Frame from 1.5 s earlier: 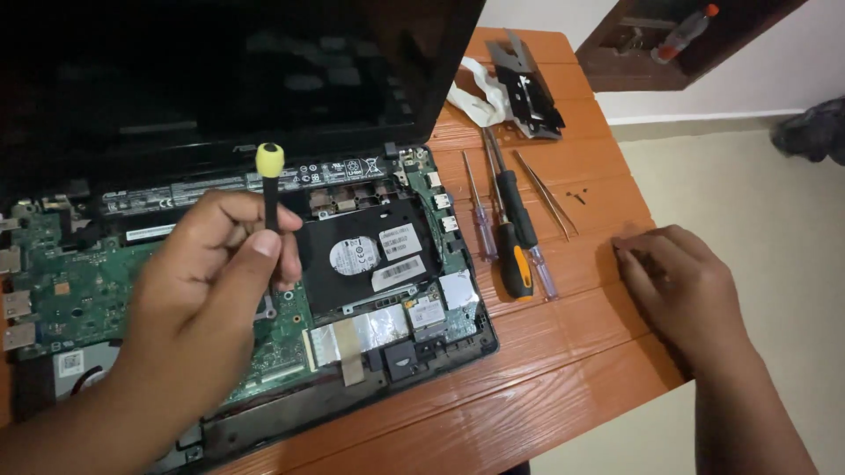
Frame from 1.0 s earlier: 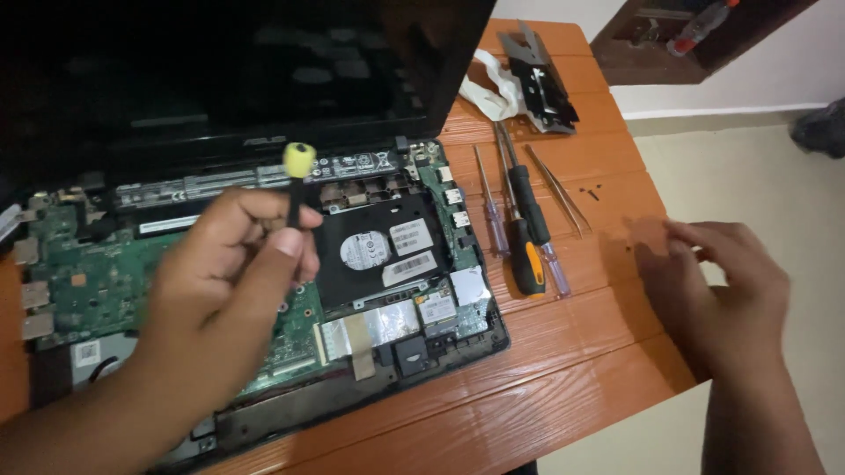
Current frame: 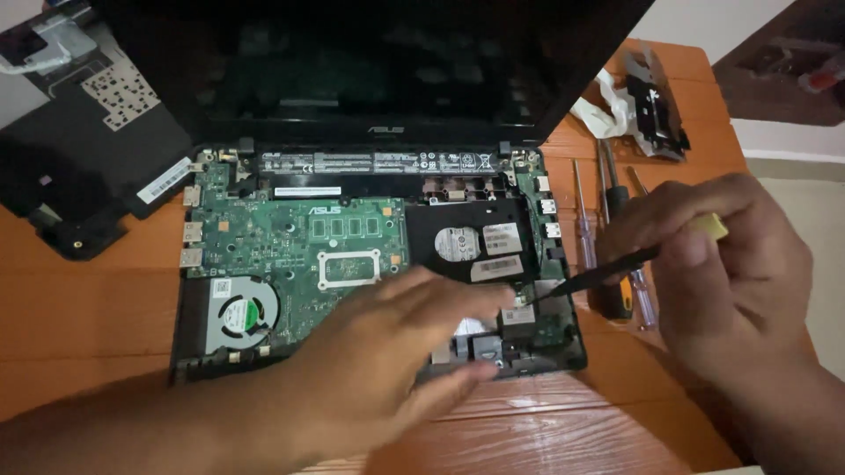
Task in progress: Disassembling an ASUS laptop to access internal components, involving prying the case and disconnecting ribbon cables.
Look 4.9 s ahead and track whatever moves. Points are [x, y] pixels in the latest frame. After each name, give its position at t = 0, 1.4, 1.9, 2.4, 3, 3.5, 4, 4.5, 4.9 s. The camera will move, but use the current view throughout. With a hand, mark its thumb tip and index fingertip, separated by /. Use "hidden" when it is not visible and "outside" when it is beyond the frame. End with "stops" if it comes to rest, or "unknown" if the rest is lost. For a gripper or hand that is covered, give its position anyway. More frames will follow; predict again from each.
black precision screwdriver with yellow cap: [623, 265] hidden hidden [588, 280] [625, 279] [645, 300] [755, 281] [717, 267] [685, 289]

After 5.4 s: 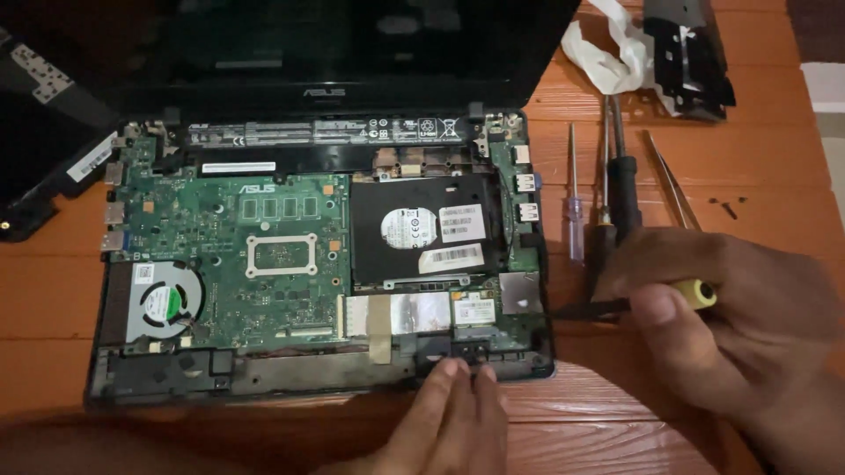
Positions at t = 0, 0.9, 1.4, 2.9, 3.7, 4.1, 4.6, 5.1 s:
black precision screwdriver with yellow cap: [618, 306] [589, 303] [589, 306] [581, 320] [578, 317] [575, 296] [562, 312] [563, 324]
left hand: [501, 413]/[495, 380] [504, 408]/[499, 384] [505, 405]/[502, 384] [497, 410]/[504, 392] [489, 423]/[482, 397] [571, 336]/[573, 327] [573, 348]/[569, 333] [572, 363]/[566, 334]
right hand: [643, 286]/[624, 286] [606, 281]/[610, 283] [607, 289]/[610, 295] [551, 341]/[565, 329] [621, 331]/[595, 281] [591, 295]/[576, 257] [566, 327]/[568, 292] [564, 351]/[577, 307]

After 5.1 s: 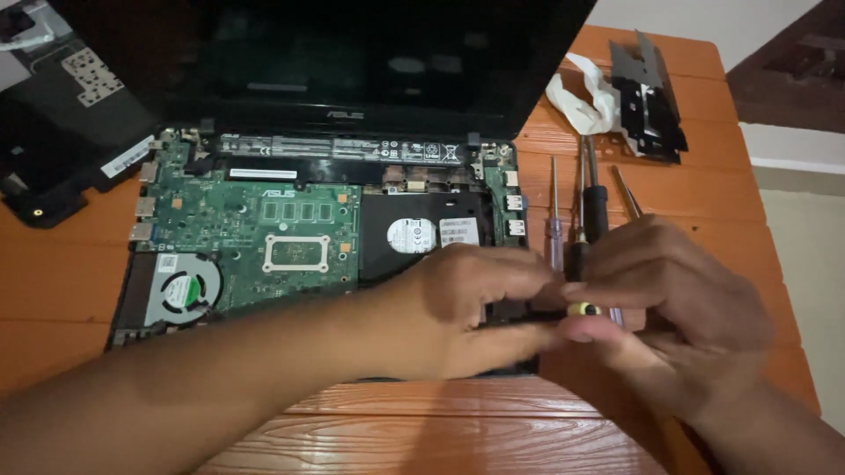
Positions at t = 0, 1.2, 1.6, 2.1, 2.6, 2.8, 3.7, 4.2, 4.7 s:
black precision screwdriver with yellow cap: [560, 313] [561, 306] [559, 310] [564, 306] [563, 294] [561, 292] [558, 290] [567, 311] [562, 303]
left hand: [567, 345]/[561, 324] [567, 334]/[552, 316] [565, 333]/[544, 317] [566, 328]/[535, 315] [551, 330]/[561, 306] [548, 322]/[565, 305] [538, 315]/[568, 304] [553, 337]/[554, 321] [543, 318]/[559, 309]
right hand: [562, 332]/[571, 299] [559, 321]/[578, 288] [569, 314]/[550, 283] [548, 336]/[573, 289] [556, 314]/[566, 264] [558, 307]/[567, 260] [556, 299]/[564, 264] [568, 331]/[566, 287] [578, 307]/[564, 282]

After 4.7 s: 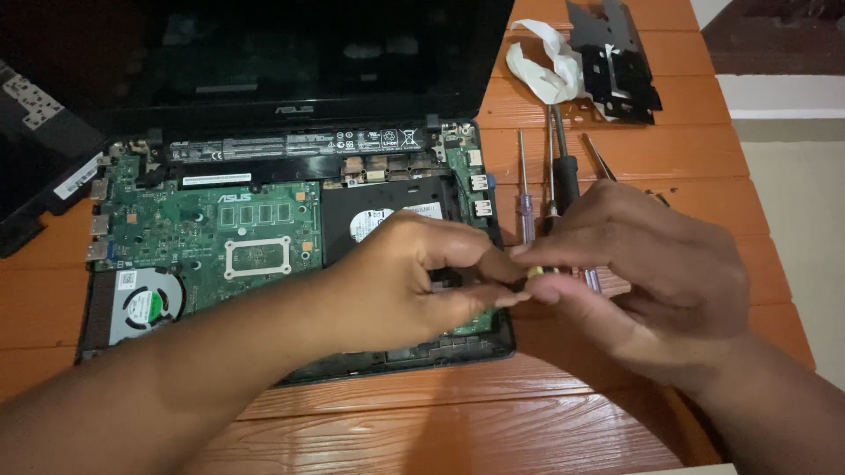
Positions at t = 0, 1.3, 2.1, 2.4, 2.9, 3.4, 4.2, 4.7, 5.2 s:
black precision screwdriver with yellow cap: [522, 282] [527, 282] [527, 277] [516, 278] [524, 288] [521, 276] [589, 237] [605, 224] [605, 224]
left hand: [508, 299]/[523, 289] [520, 307]/[516, 292] [529, 312]/[502, 295] [506, 315]/[514, 294] [508, 323]/[511, 302] [502, 314]/[504, 302] [498, 327]/[499, 274] [500, 316]/[488, 267] [499, 317]/[490, 261]
right hand: [531, 285]/[519, 260] [508, 306]/[525, 263] [516, 305]/[551, 258] [525, 272]/[523, 251] [509, 311]/[511, 295] [507, 296]/[520, 294] [590, 217]/[574, 232] [614, 183]/[588, 216] [611, 180]/[594, 219]

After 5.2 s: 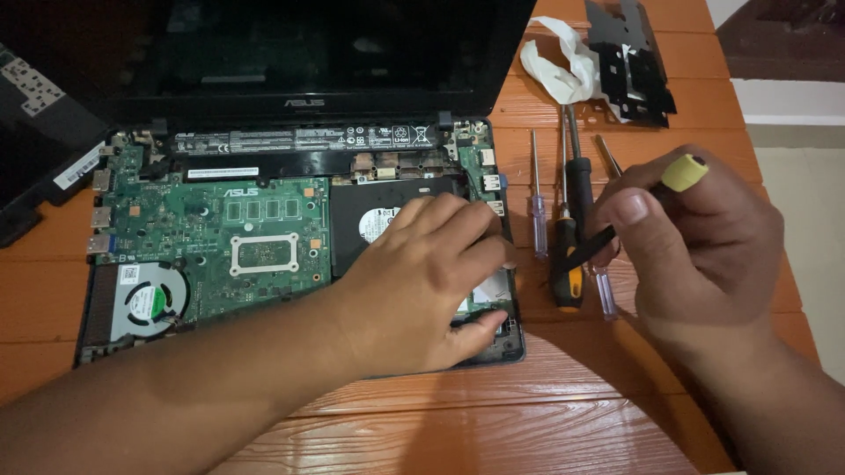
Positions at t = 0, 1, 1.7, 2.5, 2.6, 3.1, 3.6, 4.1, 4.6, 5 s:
black precision screwdriver with yellow cap: [614, 228] [598, 252] [555, 268] [540, 271] [539, 274] [521, 284] stops
left hand: [500, 319]/[493, 262] [479, 307]/[471, 295] [473, 307]/[470, 305] [474, 305]/[475, 302] [470, 302]/[470, 303] [476, 298]/[479, 303] [477, 313]/[504, 300] [490, 310]/[504, 300] [492, 303]/[498, 293] [494, 304]/[499, 296]
right hand: [622, 183]/[602, 222] [576, 235]/[585, 261] [538, 264]/[551, 277] [521, 271]/[533, 283] [516, 279]/[529, 288] [498, 312]/[496, 288] [497, 299]/[504, 281] stops

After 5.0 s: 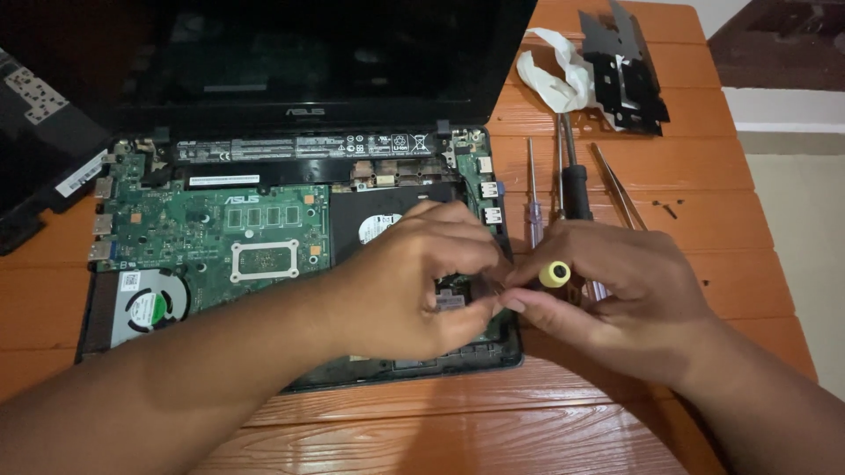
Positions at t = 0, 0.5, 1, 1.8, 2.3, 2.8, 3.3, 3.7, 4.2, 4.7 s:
black precision screwdriver with yellow cap: [531, 284] [529, 288] [536, 290] [526, 283] [528, 289] [536, 297] [531, 291] [554, 266] [622, 207] [623, 205]
left hand: [500, 307]/[505, 299] [509, 313]/[506, 301] [511, 324]/[509, 299] [520, 311]/[527, 293] [535, 320]/[513, 292] [523, 311]/[539, 298] [525, 314]/[529, 303] [525, 293]/[532, 267] [516, 264]/[529, 252] [518, 271]/[532, 253]
right hand: [504, 304]/[507, 288] [508, 307]/[509, 291] [528, 321]/[559, 262] [532, 290]/[527, 256] [534, 303]/[551, 261] [545, 297]/[550, 275] [545, 291]/[528, 263] [591, 264]/[585, 235] [750, 150]/[709, 157] [737, 134]/[703, 143]

